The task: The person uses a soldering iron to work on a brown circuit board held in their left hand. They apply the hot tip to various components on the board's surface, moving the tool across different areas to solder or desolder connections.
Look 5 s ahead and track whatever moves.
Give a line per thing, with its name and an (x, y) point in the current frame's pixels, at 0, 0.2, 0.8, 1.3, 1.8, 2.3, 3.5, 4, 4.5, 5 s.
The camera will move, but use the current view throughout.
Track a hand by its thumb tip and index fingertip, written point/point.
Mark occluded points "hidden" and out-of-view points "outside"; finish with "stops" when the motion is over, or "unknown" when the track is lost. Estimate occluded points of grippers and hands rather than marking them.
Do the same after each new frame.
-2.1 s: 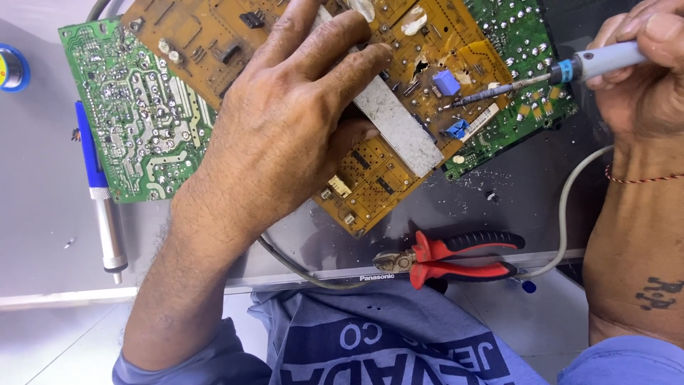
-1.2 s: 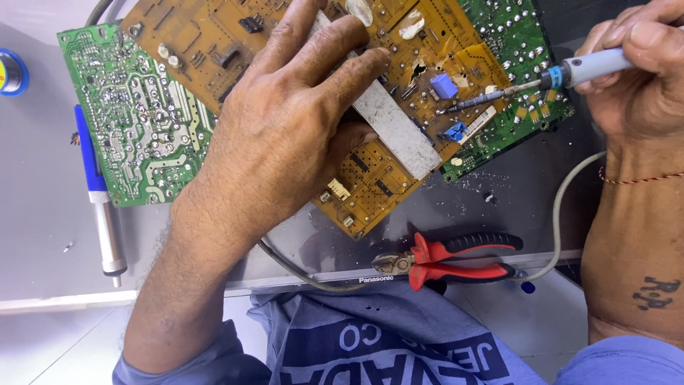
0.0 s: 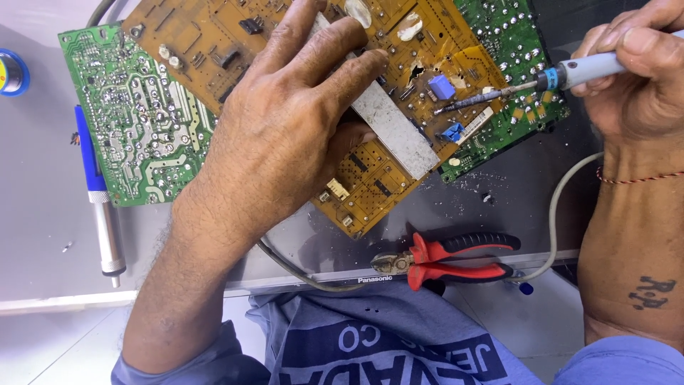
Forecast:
soldering iron with grey handle: (572, 73) (571, 74) (572, 75) (569, 77) (568, 76) (566, 85) (569, 77) (563, 66) (573, 63) (561, 63)
right hand: (622, 41)/(607, 47) (626, 43)/(608, 50) (626, 43)/(617, 47) (622, 44)/(613, 46) (625, 42)/(614, 47) (619, 59)/(609, 52) (621, 42)/(612, 50) outside/(622, 32) outside/(609, 39) outside/(598, 39)

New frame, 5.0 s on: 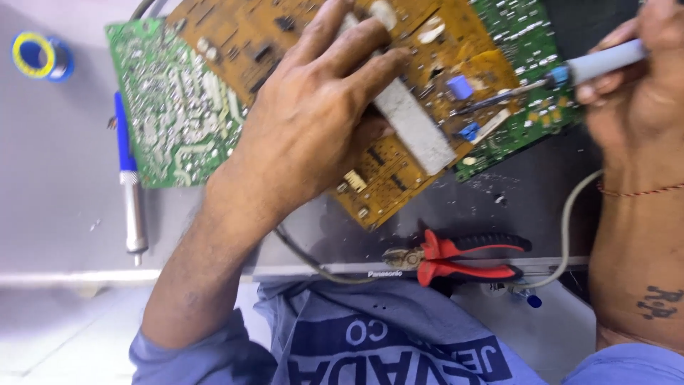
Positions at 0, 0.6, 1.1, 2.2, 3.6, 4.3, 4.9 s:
soldering iron with grey handle: (579, 68) (587, 61) (591, 56) (648, 97) (515, 219) (501, 193) (514, 180)
brown circuit board: (347, 75) (347, 85) (356, 89) (348, 84) (359, 85) stops
left hand: (395, 113)/(405, 55) (384, 127)/(405, 50) (392, 191)/(376, 177) (368, 125)/(360, 68) (415, 115)/(385, 77) (416, 111)/(391, 72) (416, 118)/(394, 73)
right hand: (663, 5)/(617, 46) (645, 20)/(620, 39) (638, 37)/(620, 29) (676, 159)/(681, 146) (560, 238)/(565, 228) (538, 200)/(538, 194) (550, 186)/(561, 169)

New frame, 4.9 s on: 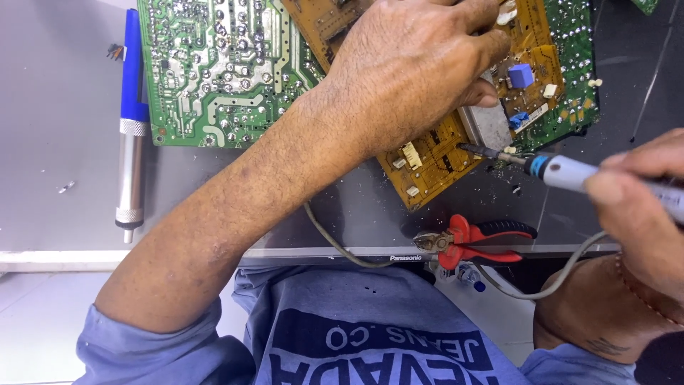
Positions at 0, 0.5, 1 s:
soldering iron with grey handle: (560, 172) (559, 170) (582, 179)
right hand: (602, 179)/(605, 166) (604, 171)/(616, 166) (645, 170)/(637, 199)

